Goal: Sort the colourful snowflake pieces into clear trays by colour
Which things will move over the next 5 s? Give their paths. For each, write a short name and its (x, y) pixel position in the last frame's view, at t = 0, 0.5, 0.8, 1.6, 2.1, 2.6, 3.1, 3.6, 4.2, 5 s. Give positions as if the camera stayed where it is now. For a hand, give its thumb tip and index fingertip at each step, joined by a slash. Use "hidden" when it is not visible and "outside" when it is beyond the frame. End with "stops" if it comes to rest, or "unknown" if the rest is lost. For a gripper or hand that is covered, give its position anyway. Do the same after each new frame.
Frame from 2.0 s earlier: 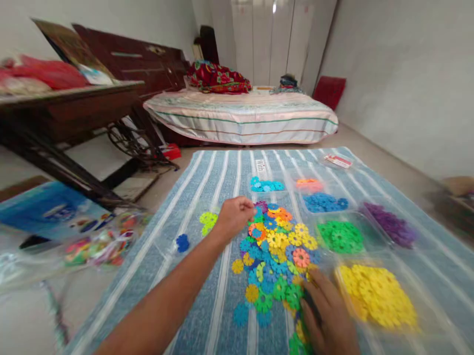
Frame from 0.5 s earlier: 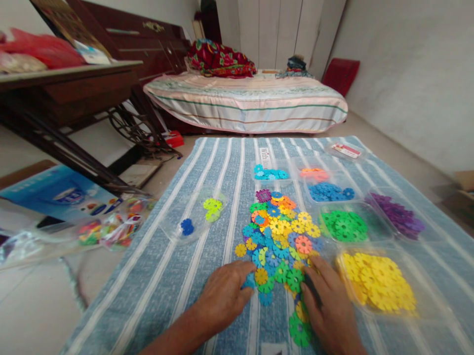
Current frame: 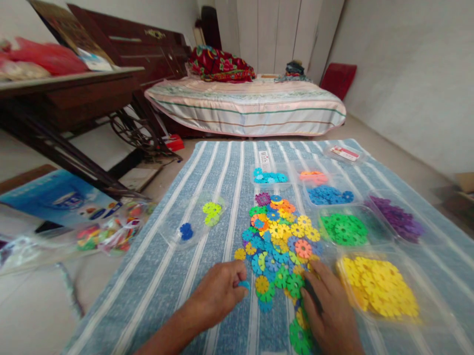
light blue snowflake piece: (244, 285) (257, 171) hidden hidden hidden hidden hidden hidden hidden hidden
small yellow snowflake piece: (261, 285) (261, 285) (261, 285) (261, 285) (259, 290) (264, 312) hidden hidden hidden hidden
green snowflake piece: (294, 284) (294, 284) (294, 284) (294, 284) (294, 284) (294, 284) (294, 284) (293, 283) (306, 264) hidden
left hand: (239, 292)/(240, 291) (260, 173)/(256, 170) (260, 229)/(258, 235) (262, 294)/(256, 292) (258, 291)/(256, 290) (269, 303)/(264, 308) (267, 296)/(262, 294) (256, 283)/(254, 285) (254, 278)/(252, 274) (262, 295)/(257, 298)
right hand: (304, 293)/(303, 275) (304, 292)/(303, 274) (306, 291)/(303, 275) (307, 292)/(304, 274) (302, 295)/(297, 279) (293, 304)/(282, 299) (322, 309)/(315, 298) (295, 294)/(293, 274) (308, 273)/(309, 254) (277, 289)/(268, 288)

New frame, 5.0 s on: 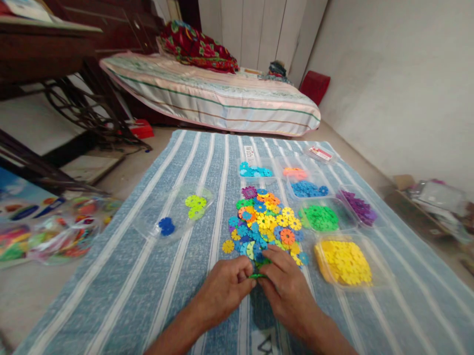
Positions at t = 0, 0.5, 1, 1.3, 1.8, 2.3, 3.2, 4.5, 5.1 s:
light blue snowflake piece: (254, 284) (254, 284) (250, 275) (246, 230) hidden hidden hidden hidden hidden
blue snowflake piece: (293, 286) (293, 286) (293, 286) (293, 286) (293, 286) (293, 286) (289, 276) (298, 249) hidden
left hand: (252, 283)/(247, 286) (245, 288)/(246, 286) (248, 275)/(245, 280) (248, 236)/(247, 237) (266, 220)/(265, 222) (282, 304)/(281, 302) (280, 289)/(280, 290) (274, 276)/(278, 278) (277, 278)/(276, 288)
right hand: (266, 275)/(257, 276) (300, 267)/(294, 257) (279, 282)/(273, 276) (285, 284)/(279, 277) (298, 294)/(294, 283) (299, 301)/(295, 283) (290, 286)/(288, 285) (301, 250)/(294, 250) (290, 296)/(287, 287)

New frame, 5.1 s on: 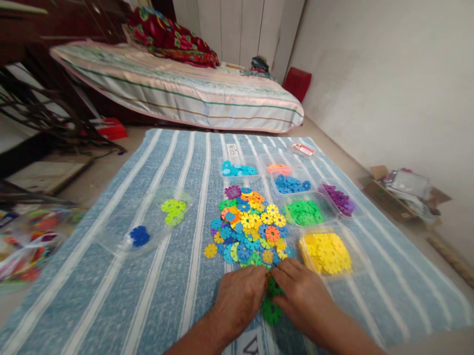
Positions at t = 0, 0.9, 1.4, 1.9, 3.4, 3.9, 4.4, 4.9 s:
green snowflake piece: (274, 287) (318, 219) hidden hidden hidden hidden hidden hidden
green snowflake piece: (272, 311) (272, 311) (270, 307) (288, 259) hidden hidden hidden hidden
small yellow snowflake piece: hidden (269, 278) (269, 278) (269, 278) (267, 280) (323, 257) hidden hidden
small yellow snowflake piece: hidden hidden hidden (259, 275) (248, 285) (245, 286) (247, 288) (250, 289)
left hand: (262, 280)/(262, 290) (267, 284)/(265, 287) (261, 276)/(256, 287) (258, 277)/(250, 290) (245, 286)/(235, 300) (243, 284)/(231, 298) (245, 288)/(234, 300) (247, 287)/(237, 298)
right hand: (276, 296)/(272, 288) (317, 232)/(315, 222) (273, 313)/(269, 293) (298, 256)/(294, 260) (279, 283)/(269, 280) (325, 260)/(323, 258) (269, 279)/(267, 275) (322, 264)/(320, 259)

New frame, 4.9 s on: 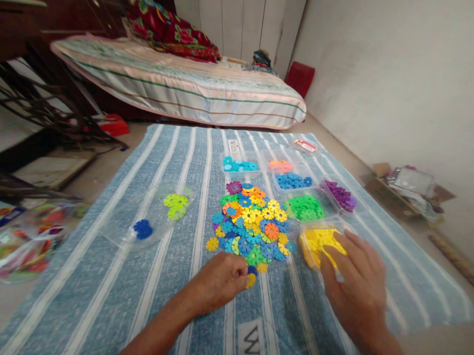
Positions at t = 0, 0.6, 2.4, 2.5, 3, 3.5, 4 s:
small yellow snowflake piece: (250, 281) (275, 279) hidden hidden hidden hidden hidden
dark blue snowflake piece: (252, 271) (246, 277) hidden hidden (148, 232) stops
light blue snowflake pieces: hidden hidden hidden hidden (271, 252) (261, 275) (252, 263)
left hand: (248, 280)/(238, 290) (252, 284)/(249, 295) (174, 223)/(173, 230) (198, 235)/(194, 244) (231, 252)/(231, 252) (258, 282)/(256, 288) (250, 268)/(247, 276)
right hand: (322, 258)/(320, 253) (287, 277)/(281, 279) (281, 266)/(278, 253) (279, 262)/(277, 250) (280, 260)/(272, 252) (271, 276)/(264, 279) (280, 260)/(273, 252)

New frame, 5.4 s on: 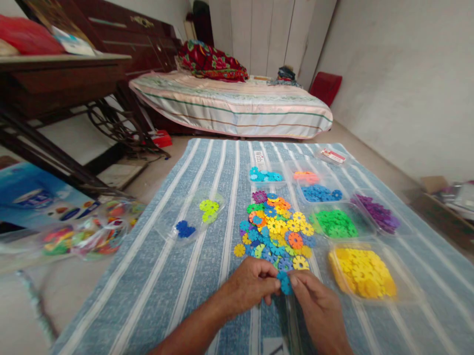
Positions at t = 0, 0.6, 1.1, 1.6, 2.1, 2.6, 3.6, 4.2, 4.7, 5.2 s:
light blue snowflake pieces: (284, 283) (282, 281) (285, 266) hidden hidden hidden hidden hidden hidden hidden
blue snowflake piece: hidden hidden hidden hidden hidden hidden hidden hidden (285, 210) (308, 187)
left hand: (281, 287)/(282, 293) (278, 287)/(279, 290) (281, 268)/(278, 272) (273, 170)/(272, 173) (253, 219)/(252, 211) (257, 228)/(255, 217) (259, 234)/(261, 227) stops
right hand: (293, 281)/(283, 283) (290, 279)/(283, 281) (296, 275)/(288, 277) (302, 285)/(293, 286) (294, 247)/(288, 236) (296, 241)/(286, 238) (266, 214)/(267, 212) (265, 216)/(268, 215) (282, 206)/(279, 213) (305, 189)/(305, 192)

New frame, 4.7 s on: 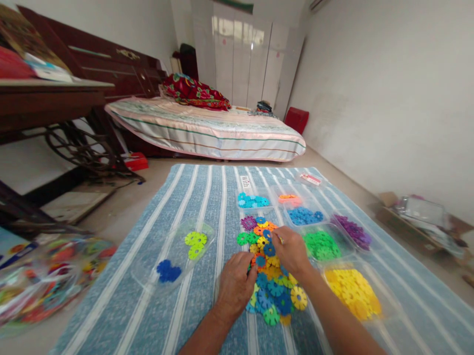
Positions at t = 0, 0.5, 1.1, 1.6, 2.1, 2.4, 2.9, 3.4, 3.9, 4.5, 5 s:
blue snowflake piece: (278, 238) (296, 212) hidden hidden hidden hidden hidden hidden hidden hidden hidden
blue snowflake piece: hidden hidden hidden hidden hidden (295, 264) (291, 265) (299, 238) (306, 214) stops
right hand: (275, 233)/(273, 240) (294, 215)/(294, 217) (272, 247)/(273, 254) (281, 246)/(283, 247) (275, 263)/(275, 265) (290, 253)/(284, 254) (297, 270)/(296, 268) (286, 267)/(282, 269) (302, 221)/(300, 223) (295, 257)/(291, 258) (288, 257)/(285, 257)

